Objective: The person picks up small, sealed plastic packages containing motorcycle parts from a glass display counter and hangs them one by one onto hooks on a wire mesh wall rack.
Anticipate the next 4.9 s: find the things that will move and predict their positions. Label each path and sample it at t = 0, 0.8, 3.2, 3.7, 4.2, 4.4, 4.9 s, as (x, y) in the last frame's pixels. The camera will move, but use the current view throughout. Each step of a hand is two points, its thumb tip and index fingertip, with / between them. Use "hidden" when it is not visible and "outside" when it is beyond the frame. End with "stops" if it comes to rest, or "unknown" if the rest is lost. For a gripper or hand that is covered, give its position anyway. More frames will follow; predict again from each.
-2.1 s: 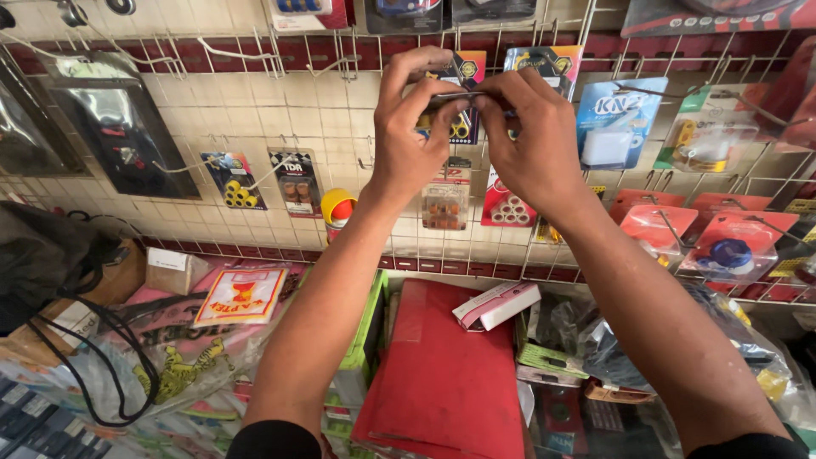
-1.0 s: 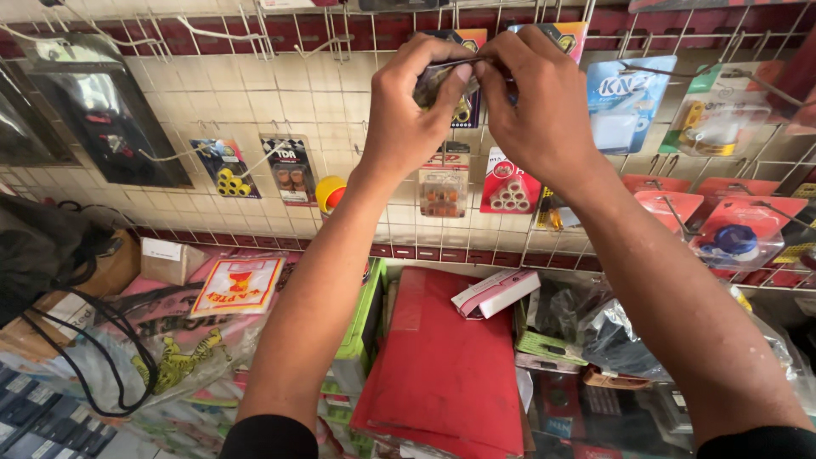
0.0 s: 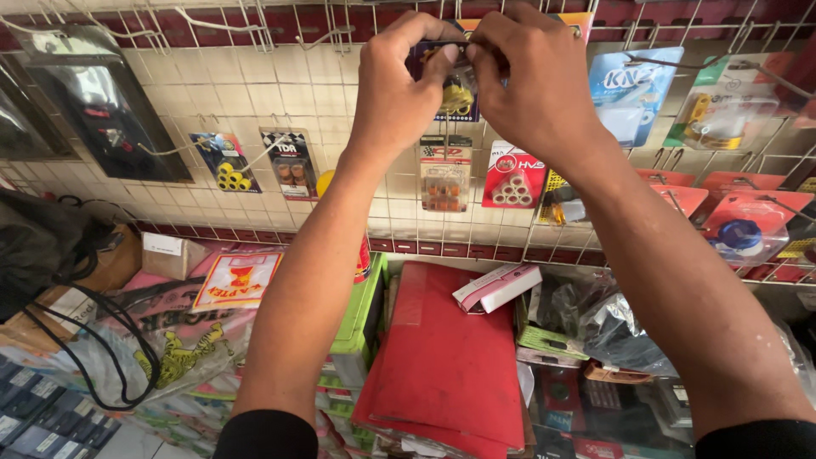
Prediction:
blister pack of yellow roller weights: (446, 69) (445, 73) (460, 84) (458, 85) (461, 86) (453, 88) (455, 90)
right hand: (486, 50)/(487, 57) (484, 59)/(484, 60) (471, 110)/(464, 88) (473, 110)/(466, 87) (473, 116)/(461, 76) (474, 112)/(456, 74) (468, 132)/(469, 77)

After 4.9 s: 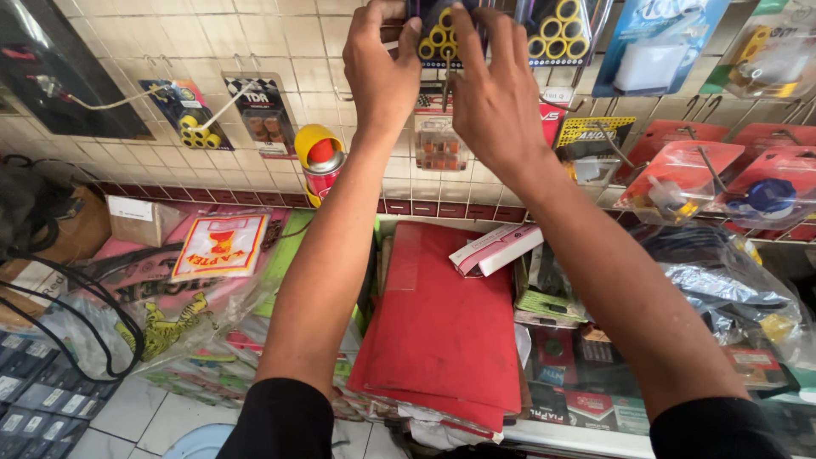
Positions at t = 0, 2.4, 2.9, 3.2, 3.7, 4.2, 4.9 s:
blister pack of yellow roller weights: (444, 28) (454, 30) (441, 49) (443, 55) (443, 55) (443, 55) hidden
right hand: (459, 81)/(461, 10) (467, 64)/(452, 40) (471, 68)/(453, 35) (463, 132)/(456, 70) (413, 282)/(418, 239) (378, 349)/(371, 306) (477, 440)/(458, 398)

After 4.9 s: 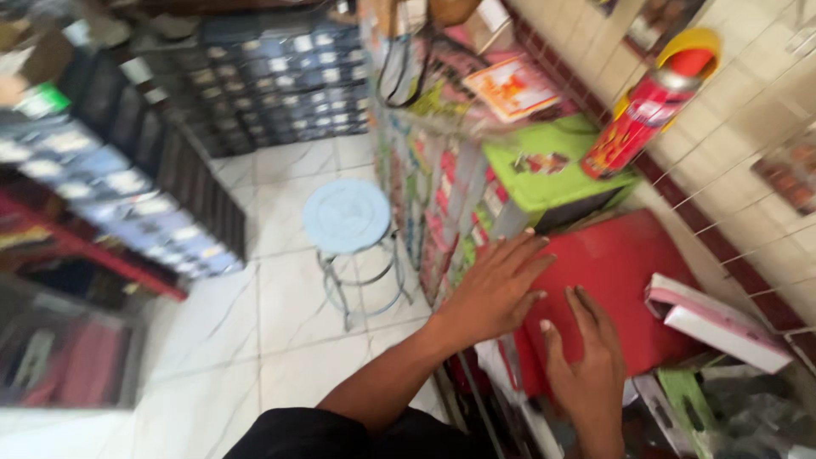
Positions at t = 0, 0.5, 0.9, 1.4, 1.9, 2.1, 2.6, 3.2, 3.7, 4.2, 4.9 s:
left hand: (538, 296)/(551, 256) (495, 384)/(494, 342) (424, 451)/(411, 412) outside outside outside outside outside unknown
right hand: (548, 323)/(572, 287) (523, 401)/(535, 356) (458, 456)/(457, 404) outside outside outside outside outside unknown

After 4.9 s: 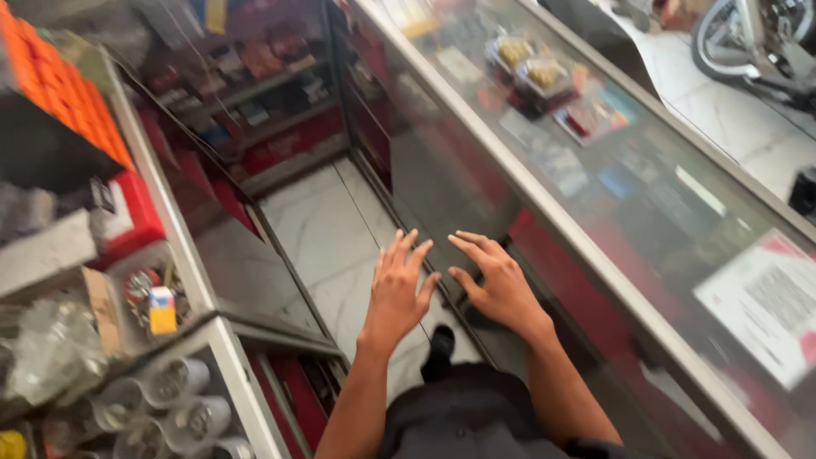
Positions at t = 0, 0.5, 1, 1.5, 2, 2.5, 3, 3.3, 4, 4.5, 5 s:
blister pack of yellow roller weights: (511, 52) (511, 52) (511, 52) (511, 52) (511, 52) (511, 52) (511, 52) (511, 52) (511, 52) (544, 99) (542, 97)
left hand: (438, 279)/(430, 244) (452, 241)/(445, 209) (444, 221)/(439, 191) (417, 215)/(414, 186) (415, 209)/(417, 181) (438, 210)/(446, 187) (491, 212)/(502, 189) (511, 201)/(525, 175) (552, 211)/(580, 184) (552, 213)/(571, 190) (547, 210)/(565, 181)
right hand: (454, 274)/(452, 238) (464, 226)/(463, 193) (460, 198)/(461, 169) (431, 203)/(434, 176) (428, 204)/(435, 177) (455, 210)/(466, 186) (509, 211)/(523, 188) (521, 203)/(537, 182) (541, 203)/(565, 189) stops

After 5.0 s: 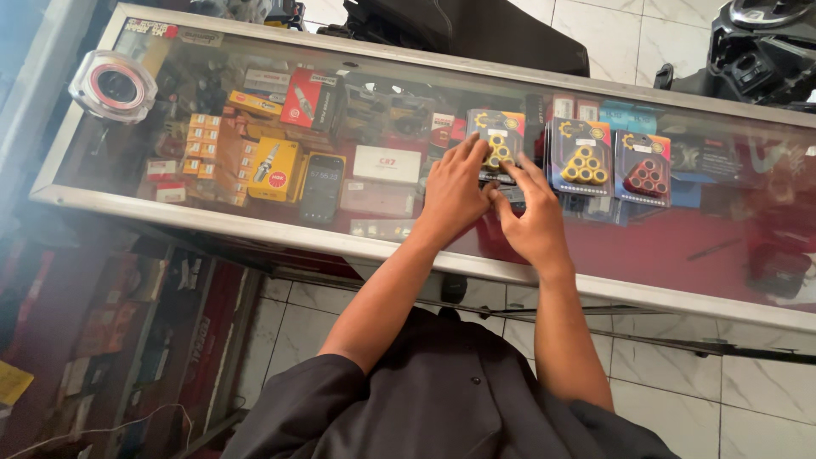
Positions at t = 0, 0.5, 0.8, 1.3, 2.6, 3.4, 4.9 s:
blister pack of yellow roller weights: (495, 144) (499, 148) (497, 148) (483, 153) (463, 155) (433, 154) outside
left hand: (491, 188)/(486, 147) (495, 178)/(487, 149) (482, 161)/(473, 153) (480, 169)/(468, 138) (462, 150)/(459, 161) (440, 182)/(446, 162) outside
right hand: (493, 194)/(504, 162) (503, 188)/(511, 162) (506, 189)/(516, 161) (494, 190)/(522, 154) (478, 184)/(480, 164) (477, 195)/(489, 155) outside

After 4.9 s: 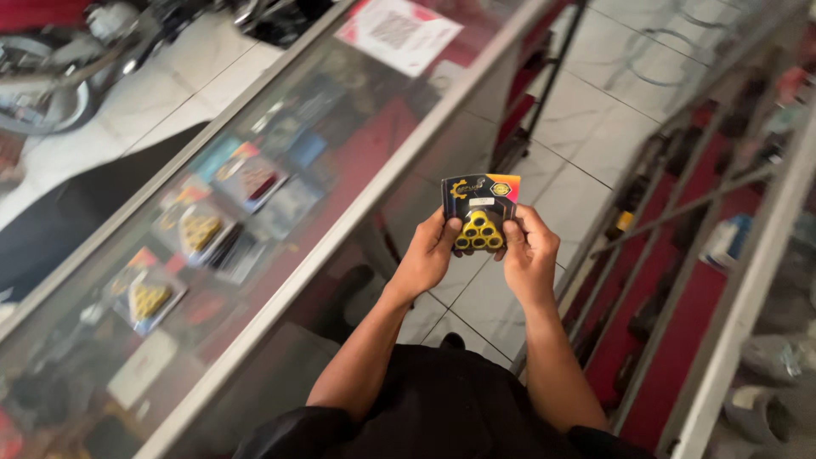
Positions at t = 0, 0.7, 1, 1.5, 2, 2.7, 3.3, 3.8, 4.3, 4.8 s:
blister pack of yellow roller weights: (479, 214) (527, 232) (531, 229) (555, 223) (632, 183) (738, 137) (784, 76) outside outside outside
left hand: (459, 219)/(473, 212) (508, 230)/(516, 230) (510, 224)/(517, 193) (535, 217)/(549, 176) (602, 183)/(617, 144) (699, 140)/(714, 101) (740, 83)/(763, 49) outside outside outside
right hand: (506, 219)/(497, 212) (553, 251)/(545, 240) (555, 251)/(551, 238) (573, 244)/(604, 224) (653, 203)/(683, 182) (770, 152)/(799, 132) (808, 89)/outside outside outside outside

